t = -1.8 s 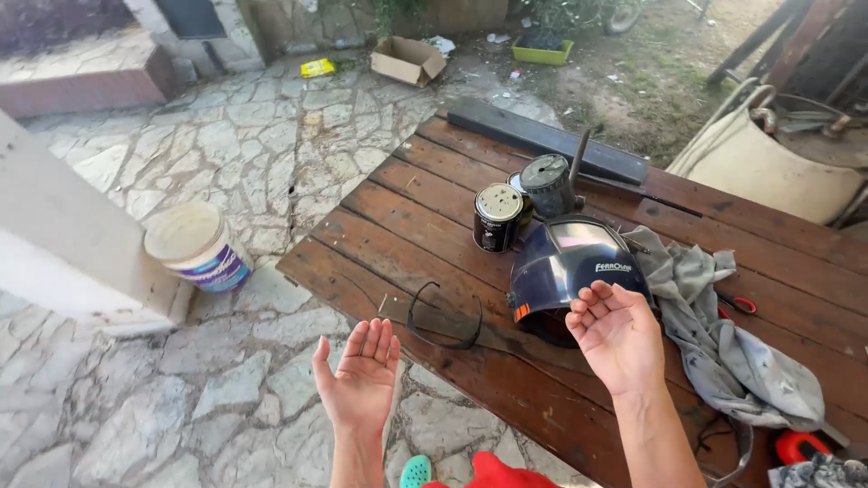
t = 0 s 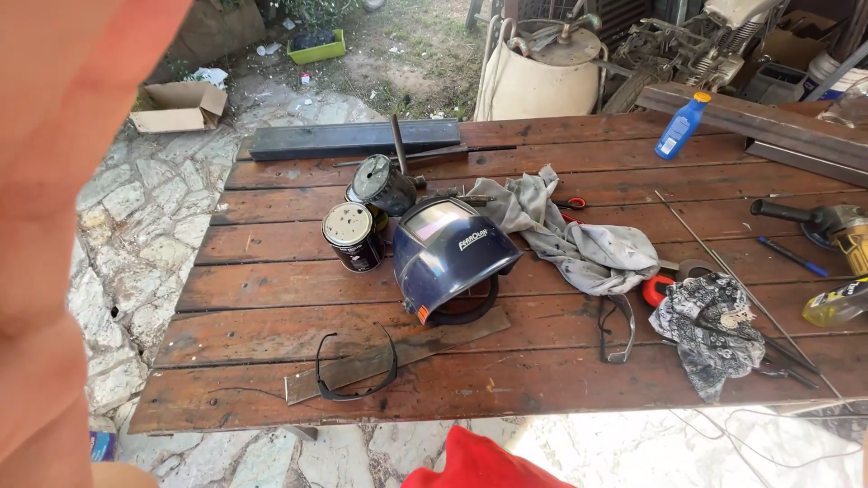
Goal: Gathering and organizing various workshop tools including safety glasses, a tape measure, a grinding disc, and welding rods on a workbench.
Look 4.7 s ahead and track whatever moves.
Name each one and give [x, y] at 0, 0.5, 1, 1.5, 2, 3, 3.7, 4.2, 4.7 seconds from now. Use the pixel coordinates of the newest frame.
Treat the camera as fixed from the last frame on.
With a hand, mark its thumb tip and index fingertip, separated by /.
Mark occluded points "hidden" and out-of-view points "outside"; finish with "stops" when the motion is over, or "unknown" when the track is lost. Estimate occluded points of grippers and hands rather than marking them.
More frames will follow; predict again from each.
dark safety glasses: [355, 384] [355, 384] [355, 384] [355, 384] [346, 363] [555, 321] [575, 316] [569, 314] [588, 322]
clear safety glasses: [618, 329] [618, 329] [618, 329] [618, 329] [618, 329] [618, 329] [618, 329] [617, 336] [637, 331]

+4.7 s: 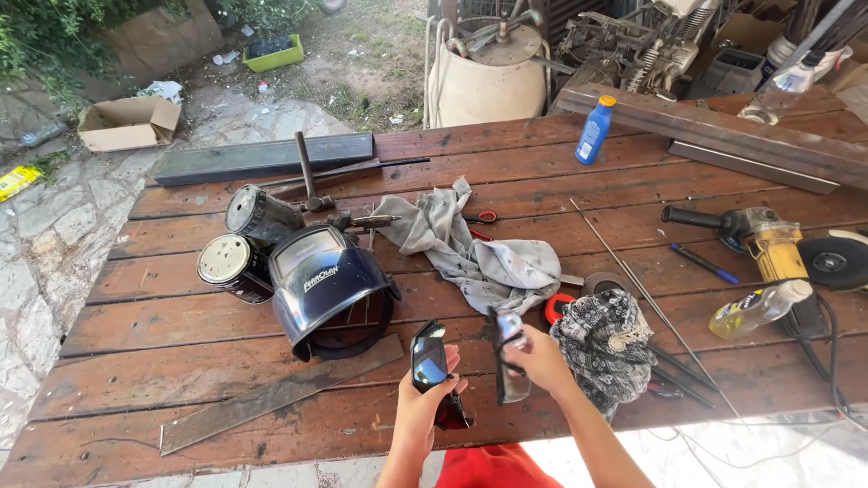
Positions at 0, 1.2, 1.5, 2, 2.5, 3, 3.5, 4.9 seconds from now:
dark safety glasses: [429, 359] [229, 430] [101, 477] outside [219, 434] [379, 353] [442, 348] [496, 337]
clear safety glasses: [510, 357] [298, 392] [199, 422] [164, 456] [297, 417] [415, 360] [480, 364] [522, 356]
black and white patterned cloth: [605, 347] [636, 321] [666, 254] [407, 342] [414, 350] stops
thin metal tool with red handle: hidden [617, 378] [617, 378] [617, 378] [617, 378] [617, 378] [618, 376] [471, 285]
metal pincers: [681, 375] [681, 375] [681, 375] [681, 375] [681, 375] [681, 375] [681, 375] [641, 354]
left hand: [455, 376]/[454, 352] [269, 422]/[259, 402] [158, 459]/[147, 439] [109, 484]/[105, 460] [252, 432]/[270, 397] [399, 362]/[403, 338] [460, 356]/[456, 333] [505, 354]/[506, 331]
right hand: [506, 351]/[504, 344] [695, 303]/[698, 286] [706, 351]/[707, 324] [423, 366]/[413, 346] [438, 402]/[437, 385] [604, 388]/[604, 372] [643, 392]/[638, 381] [643, 368]/[650, 339]

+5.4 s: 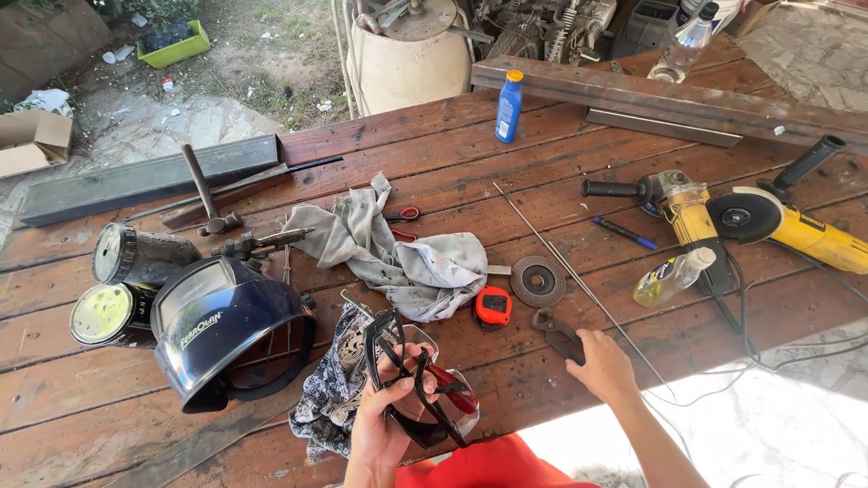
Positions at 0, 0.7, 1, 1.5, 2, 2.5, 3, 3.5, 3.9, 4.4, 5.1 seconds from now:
dark safety glasses: [391, 373] [398, 376] [388, 387] [358, 410] [384, 379] [348, 355] [327, 365] [462, 359] [770, 409] outside outside
clear safety glasses: [434, 377] [442, 383] [427, 382] [408, 411] [430, 422] [403, 403] [383, 416] [479, 432] outside outside outside
thin metal tool with red handle: [364, 312] [368, 314] [356, 328] [316, 354] [319, 331] [321, 311] [303, 321] [465, 307] [808, 363] outside outside
round flap grinding disc: [538, 281] [538, 281] [540, 281] [534, 268] [442, 347] [409, 334] [393, 351] [522, 383] [828, 457] outside outside
red tape measure: [492, 306] [492, 306] [492, 306] [492, 306] [492, 306] [492, 306] [490, 302] [645, 379] outside outside outside
left hand: [411, 381]/[416, 353] [418, 380]/[421, 353] [410, 391]/[416, 363] [381, 411]/[383, 381] [408, 376]/[405, 363] [381, 358]/[376, 338] [366, 381]/[360, 359] [489, 397]/[491, 366] [793, 454]/[788, 427] outside outside
right hand: [568, 361]/[580, 332] [556, 316]/[571, 317] [546, 278]/[572, 276] [541, 264]/[550, 260] [452, 340]/[454, 318] [429, 305]/[416, 317] [481, 315]/[499, 287] [680, 375]/[627, 356] outside outside outside

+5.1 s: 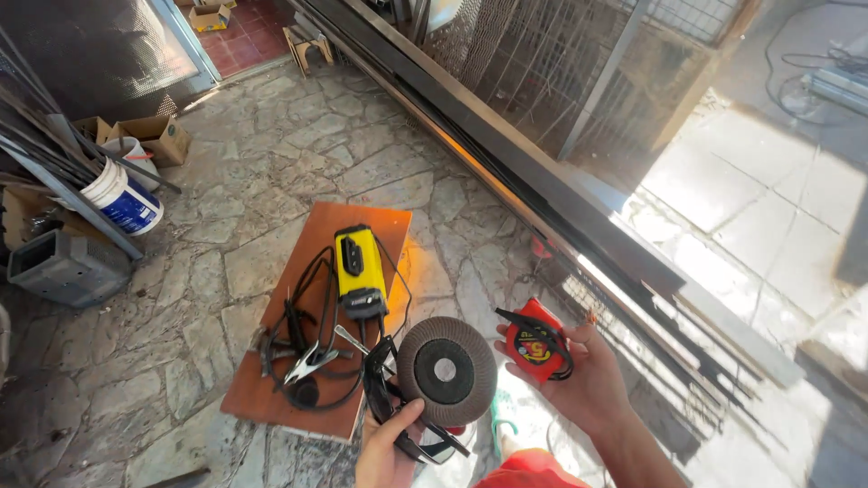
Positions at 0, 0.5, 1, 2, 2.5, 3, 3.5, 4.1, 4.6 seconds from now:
dark safety glasses: [384, 390] [385, 200] [351, 80] outside outside outside outside outside outside
clear safety glasses: [434, 443] [402, 207] [385, 87] outside outside outside outside outside outside
thin metal tool with red handle: [354, 342] [359, 177] [329, 68] outside outside outside outside outside outside
round flap grinding disc: [445, 370] [423, 179] [378, 64] outside outside outside outside outside outside
red tape measure: [537, 343] [475, 97] outside outside outside outside outside outside outside
left hand: [419, 401]/[404, 374] [411, 194]/[403, 192] [370, 71]/[366, 81] outside outside outside outside outside outside
right hand: [562, 333]/[516, 321] [488, 83]/[466, 94] outside outside outside outside outside outside outside

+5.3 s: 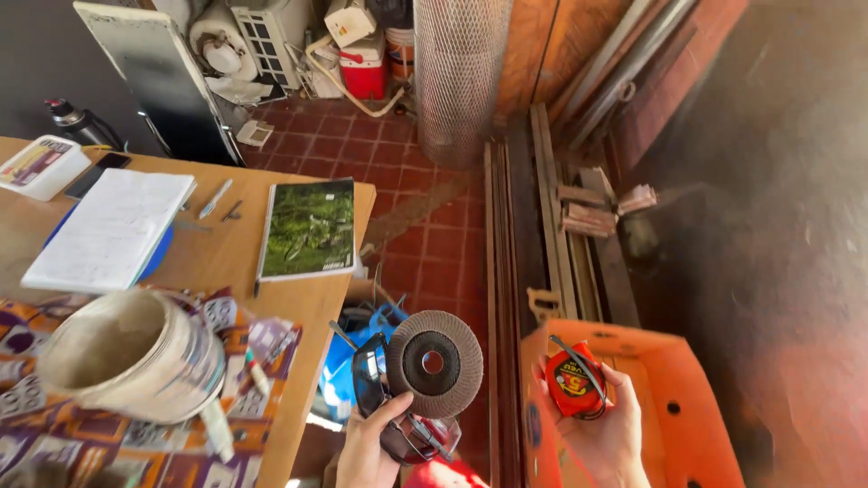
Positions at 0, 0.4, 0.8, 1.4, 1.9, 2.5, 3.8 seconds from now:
dark safety glasses: [372, 382] [354, 206] [356, 166] [342, 80] [286, 13] outside outside
clear safety glasses: [427, 438] [404, 238] [407, 181] [384, 86] [326, 21] outside outside
thin metal tool with red handle: [346, 338] [326, 177] [330, 148] [318, 67] [263, 0] outside outside
round flap grinding disc: [433, 363] [401, 189] [393, 147] [368, 65] [310, 2] outside outside
red tape measure: [575, 382] [501, 155] [457, 72] [420, 13] outside outside outside
left hand: [410, 394]/[401, 369] [386, 209]/[371, 203] [386, 163]/[378, 166] [364, 74]/[359, 79] [307, 7]/[301, 15] outside outside
right hand: [600, 366]/[578, 352] [521, 154]/[495, 162] [468, 78]/[456, 85] [428, 17]/[419, 31] outside outside outside

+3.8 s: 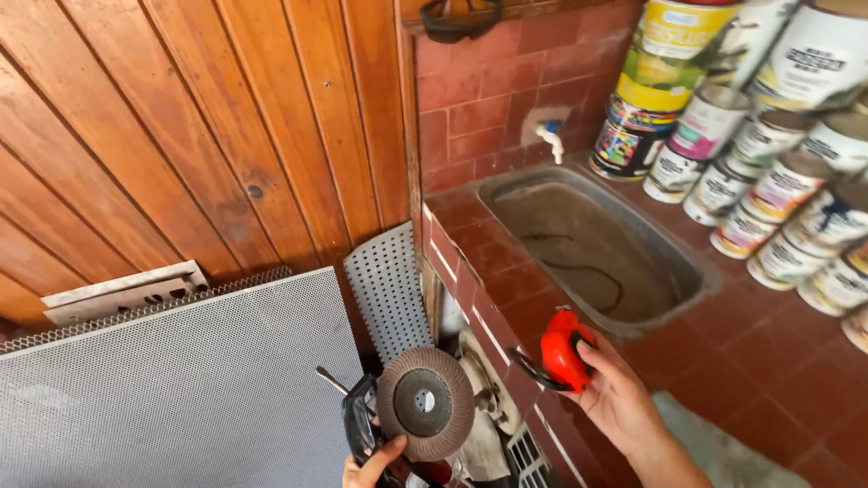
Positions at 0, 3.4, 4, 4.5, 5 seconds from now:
dark safety glasses: [359, 424] [341, 296] [387, 253] [435, 227] [451, 224]
clear safety glasses: [431, 474] hidden [413, 286] [435, 253] [439, 242]
thin metal tool with red handle: [334, 382] [318, 270] [364, 225] [395, 213] [427, 201]
round flap grinding disc: [425, 401] [388, 279] [429, 242] [510, 274] [495, 250]
red tape measure: [566, 351] [464, 203] [450, 166] stops
left hand: [402, 436]/[392, 416] [375, 299]/[359, 292] [414, 254]/[406, 254] [457, 237]/[451, 231] [472, 230]/[466, 229]
right hand: [582, 349]/[571, 324] [463, 200]/[470, 192] [460, 191]/[448, 196] [522, 263]/[523, 254] [500, 242]/[498, 225]

